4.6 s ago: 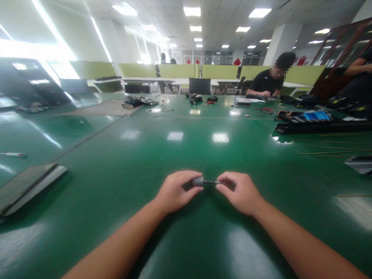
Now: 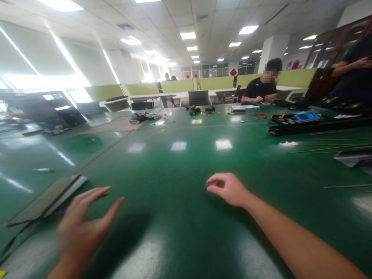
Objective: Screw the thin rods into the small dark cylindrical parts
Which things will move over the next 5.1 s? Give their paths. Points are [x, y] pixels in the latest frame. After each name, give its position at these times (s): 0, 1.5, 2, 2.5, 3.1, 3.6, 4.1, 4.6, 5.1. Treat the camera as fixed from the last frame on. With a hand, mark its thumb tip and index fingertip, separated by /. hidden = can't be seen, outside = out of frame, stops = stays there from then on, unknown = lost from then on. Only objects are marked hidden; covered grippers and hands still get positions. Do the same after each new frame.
small gray cylindrical part with thin dark rod: hidden [79, 218] [93, 195] [102, 181] [202, 179] [204, 183] stops
right hand: [208, 189]/[206, 186] [205, 200]/[201, 195] [205, 202]/[200, 196] [205, 199]/[201, 192] [211, 187]/[209, 170] [211, 191]/[208, 177] [211, 187]/[207, 181] [209, 187]/[206, 186] [209, 186]/[206, 186]

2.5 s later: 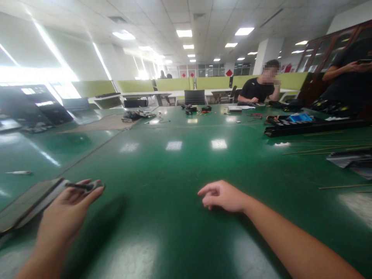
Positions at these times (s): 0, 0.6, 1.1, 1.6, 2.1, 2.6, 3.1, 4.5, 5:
small gray cylindrical part with thin dark rod: [87, 186] [198, 182] [201, 186] stops
left hand: [111, 182]/[103, 177] [199, 188]/[200, 174] [200, 192]/[202, 183] stops
right hand: [203, 203]/[198, 196] [208, 190]/[206, 172] [208, 195]/[205, 180] [208, 190]/[204, 185] [206, 190]/[203, 189] stops

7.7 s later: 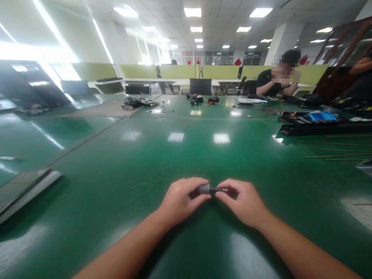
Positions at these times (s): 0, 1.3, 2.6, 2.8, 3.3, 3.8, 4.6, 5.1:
left hand: [208, 196]/[208, 185] [207, 195]/[207, 183] [204, 193]/[205, 181] [204, 193]/[205, 181] [203, 192]/[204, 180] stops

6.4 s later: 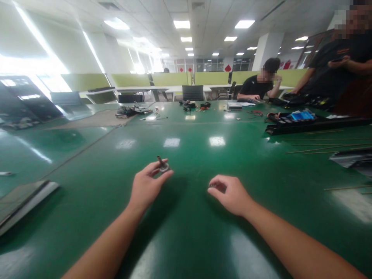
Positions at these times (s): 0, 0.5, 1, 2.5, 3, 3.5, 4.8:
small gray cylindrical part with thin dark rod: [163, 165] hidden hidden [50, 232] hidden hidden [203, 195]
right hand: [210, 190]/[209, 189] [207, 194]/[206, 192] [204, 202]/[201, 197] [204, 210]/[199, 207] [204, 213]/[198, 208] [203, 216]/[197, 209] [212, 202]/[208, 186]

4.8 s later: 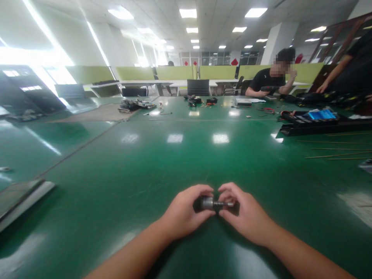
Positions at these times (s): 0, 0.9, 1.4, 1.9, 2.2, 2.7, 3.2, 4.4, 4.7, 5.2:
left hand: [211, 212]/[212, 193] [214, 215]/[217, 200] [216, 217]/[218, 205] [216, 216]/[217, 205] [216, 215]/[217, 205] [215, 215]/[216, 204] [214, 214]/[216, 204] [213, 212]/[214, 201] stops
right hand: [224, 213]/[219, 194] [223, 214]/[216, 201] [223, 213]/[217, 209] [222, 212]/[219, 211] [222, 211]/[218, 210] [221, 211]/[219, 210] [222, 211]/[218, 209] [223, 209]/[221, 208] stops

